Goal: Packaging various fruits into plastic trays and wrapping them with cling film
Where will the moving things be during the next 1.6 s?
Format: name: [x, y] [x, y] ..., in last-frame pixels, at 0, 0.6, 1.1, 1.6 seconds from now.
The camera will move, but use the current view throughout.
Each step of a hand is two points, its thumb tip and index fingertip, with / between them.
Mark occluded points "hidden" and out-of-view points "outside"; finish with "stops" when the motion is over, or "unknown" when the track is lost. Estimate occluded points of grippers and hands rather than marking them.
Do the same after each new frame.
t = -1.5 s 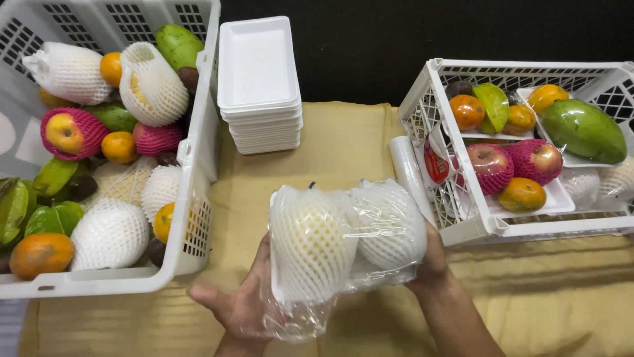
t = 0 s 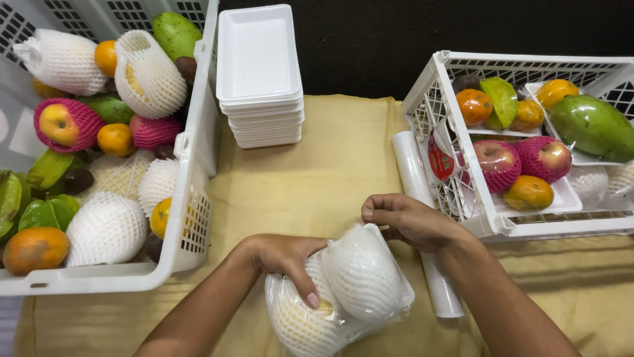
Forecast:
cling-wrapped white tray with two foam-netted pears: [339, 291] [328, 276] [314, 217] [314, 222]
left hand: [314, 304]/[355, 274] [313, 275]/[342, 244] [279, 189]/[312, 182] [290, 200]/[309, 184]
right hand: [364, 217]/[367, 219] [392, 182]/[362, 201] [355, 216]/[357, 210] [368, 202]/[368, 203]

